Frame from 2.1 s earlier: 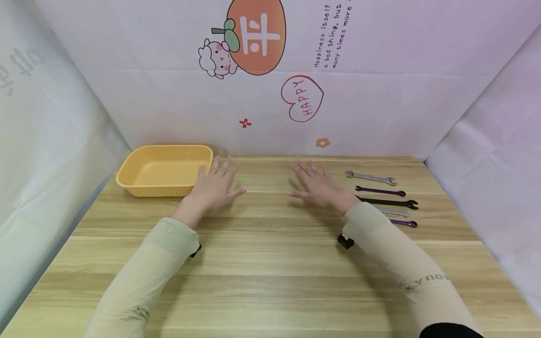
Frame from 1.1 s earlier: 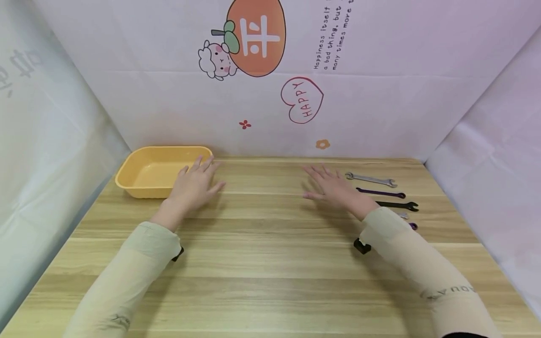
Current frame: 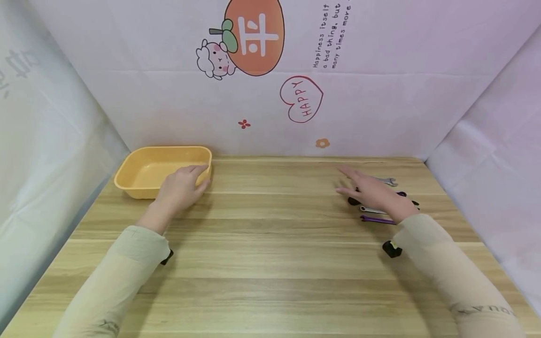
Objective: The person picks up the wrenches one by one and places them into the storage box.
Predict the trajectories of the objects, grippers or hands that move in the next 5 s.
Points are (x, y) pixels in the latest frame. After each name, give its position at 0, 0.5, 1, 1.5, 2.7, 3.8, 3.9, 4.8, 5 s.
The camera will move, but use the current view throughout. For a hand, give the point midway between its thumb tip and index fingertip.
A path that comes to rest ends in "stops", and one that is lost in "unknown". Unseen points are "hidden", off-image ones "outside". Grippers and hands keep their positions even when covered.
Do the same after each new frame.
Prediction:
yellow plastic storage box: (164, 172) (164, 172) (164, 172) (164, 172) (167, 174) (175, 177) (177, 178) (185, 180) (186, 180)
left hand: (213, 173) (209, 179) (209, 182) (207, 183) (207, 183) (218, 187) (219, 187) (228, 189) (230, 190)
right hand: (343, 178) (357, 186) (370, 192) (377, 201) stops

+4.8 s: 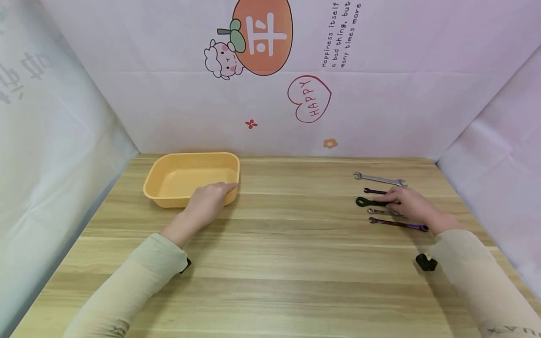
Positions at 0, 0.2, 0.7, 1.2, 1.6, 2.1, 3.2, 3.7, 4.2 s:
yellow plastic storage box: (193, 179) (193, 179) (199, 181) (205, 181) (211, 182) (219, 182) (223, 182) stops
left hand: (235, 189) (236, 190) (243, 191) (250, 192) (256, 192) (263, 194) (249, 196) (222, 202) (207, 203)

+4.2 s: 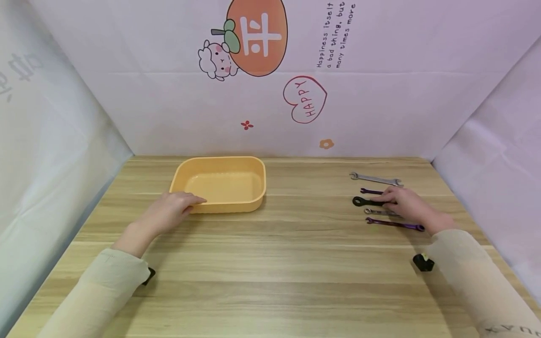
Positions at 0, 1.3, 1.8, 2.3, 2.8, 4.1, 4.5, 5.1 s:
yellow plastic storage box: (219, 184) (233, 185) (239, 185) (244, 186) (252, 187) (270, 187) (272, 187) (276, 187)
left hand: (202, 205) (220, 204) (225, 203) (231, 204) (239, 205) (258, 206) (261, 207) (266, 206)

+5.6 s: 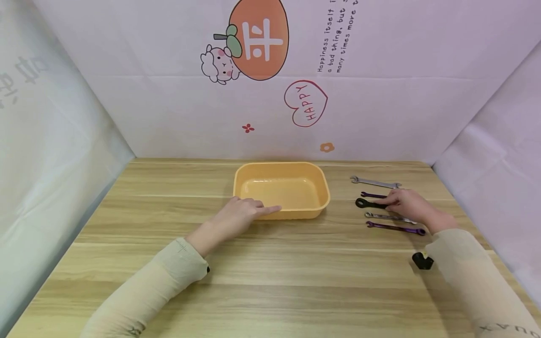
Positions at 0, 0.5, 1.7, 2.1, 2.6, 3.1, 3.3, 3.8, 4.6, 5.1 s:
left hand: (270, 210) (275, 212) (278, 213) (278, 208) (262, 193) (256, 187) (256, 190) (256, 194) unknown

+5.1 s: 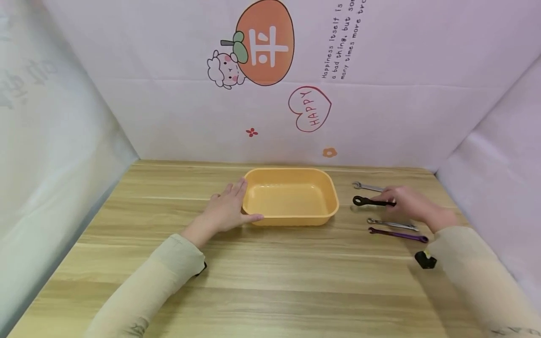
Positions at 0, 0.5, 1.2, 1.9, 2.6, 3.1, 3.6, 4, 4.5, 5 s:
black combination wrench: (388, 204) (383, 197) (371, 194) (355, 190) (333, 187) (320, 188) (309, 191) (301, 193) (294, 196) (290, 199)
right hand: (384, 204) (381, 198) (368, 194) (352, 190) (330, 189) (318, 189) (307, 192) (299, 195) (292, 198) (286, 201)

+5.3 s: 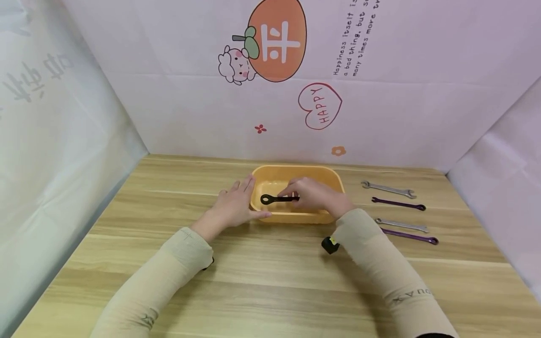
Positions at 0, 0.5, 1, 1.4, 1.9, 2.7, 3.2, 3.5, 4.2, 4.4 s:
black combination wrench: (296, 199) (294, 203) (293, 205) (292, 207) stops

